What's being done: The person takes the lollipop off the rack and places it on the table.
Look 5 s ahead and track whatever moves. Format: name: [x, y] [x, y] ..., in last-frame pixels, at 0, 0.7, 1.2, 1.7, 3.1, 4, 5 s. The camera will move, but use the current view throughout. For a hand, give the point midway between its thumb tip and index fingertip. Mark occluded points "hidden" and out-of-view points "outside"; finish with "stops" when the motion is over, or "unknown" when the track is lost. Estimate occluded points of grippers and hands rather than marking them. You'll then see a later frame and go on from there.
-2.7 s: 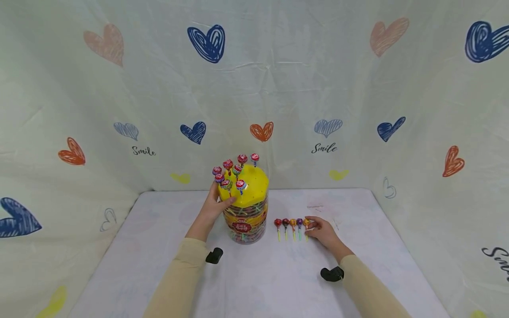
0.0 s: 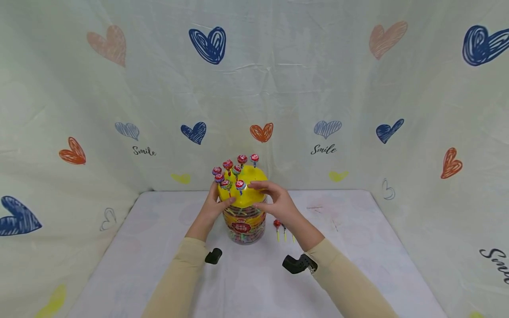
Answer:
blue lollipop: [240, 186] [239, 186] [241, 185] [261, 190] [283, 246] stops
right hand: [249, 195] [240, 198] [240, 197] [260, 198] [280, 247] [276, 250] [272, 202]

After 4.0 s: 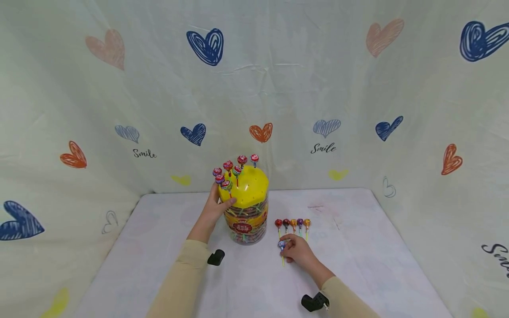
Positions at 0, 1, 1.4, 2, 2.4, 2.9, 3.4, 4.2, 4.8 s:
blue lollipop: [254, 159] [254, 159] [254, 159] [254, 159] [256, 156] [273, 176] [286, 205] [291, 240] [289, 246]
right hand: [277, 250] [273, 202] [261, 183] [249, 170] [251, 166] [271, 182] [282, 209] [288, 245] [286, 251]

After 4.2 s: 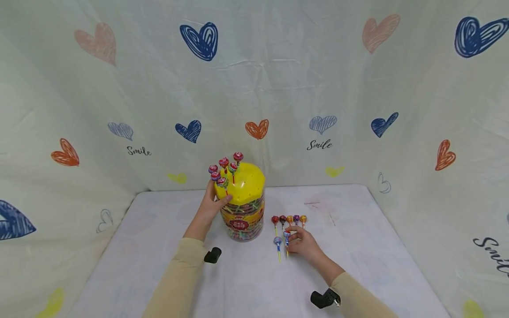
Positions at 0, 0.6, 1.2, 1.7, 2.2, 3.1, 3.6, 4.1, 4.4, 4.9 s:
green lollipop with red stick: [233, 167] [233, 167] [233, 167] [233, 167] [233, 167] [233, 167] [232, 168] [232, 168] [233, 166] [249, 295]
right hand: [285, 242] [283, 247] [281, 248] [283, 245] [281, 220] [246, 180] [232, 178] [231, 177] [233, 175] [237, 181]

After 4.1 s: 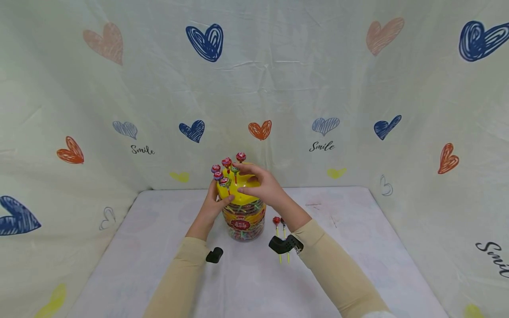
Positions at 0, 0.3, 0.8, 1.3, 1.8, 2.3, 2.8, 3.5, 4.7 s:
green lollipop with red stick: [235, 168] [238, 166] [253, 293] [253, 293] [253, 293] [257, 298] [257, 286] [272, 269] [299, 243]
right hand: [234, 177] [236, 175] [240, 181] [238, 234] [243, 297] [252, 299] [255, 289] [267, 277] [296, 243]

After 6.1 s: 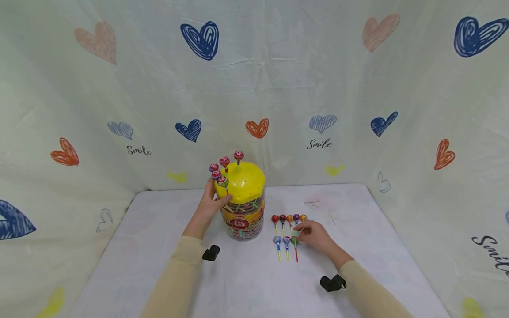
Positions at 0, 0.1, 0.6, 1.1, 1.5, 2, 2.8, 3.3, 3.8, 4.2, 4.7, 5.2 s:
dark red lollipop with green stick: [239, 156] [239, 156] [239, 156] [239, 156] [239, 156] [238, 155] [270, 166] [290, 191] [300, 214] [303, 228] [304, 240] [304, 241]
right hand: [294, 237] [294, 232] [277, 200] [250, 177] [238, 171] [235, 166] [268, 176] [287, 199] [298, 221] [302, 233] [303, 246] [300, 246]

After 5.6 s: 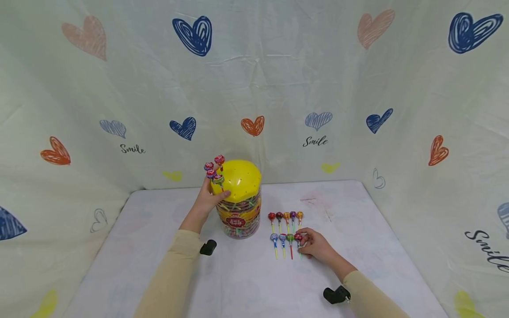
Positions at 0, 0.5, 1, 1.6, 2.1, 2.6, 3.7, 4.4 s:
right hand: [295, 244] [293, 243] [297, 238] [279, 201] [249, 179] [229, 168] [220, 165] [222, 161]

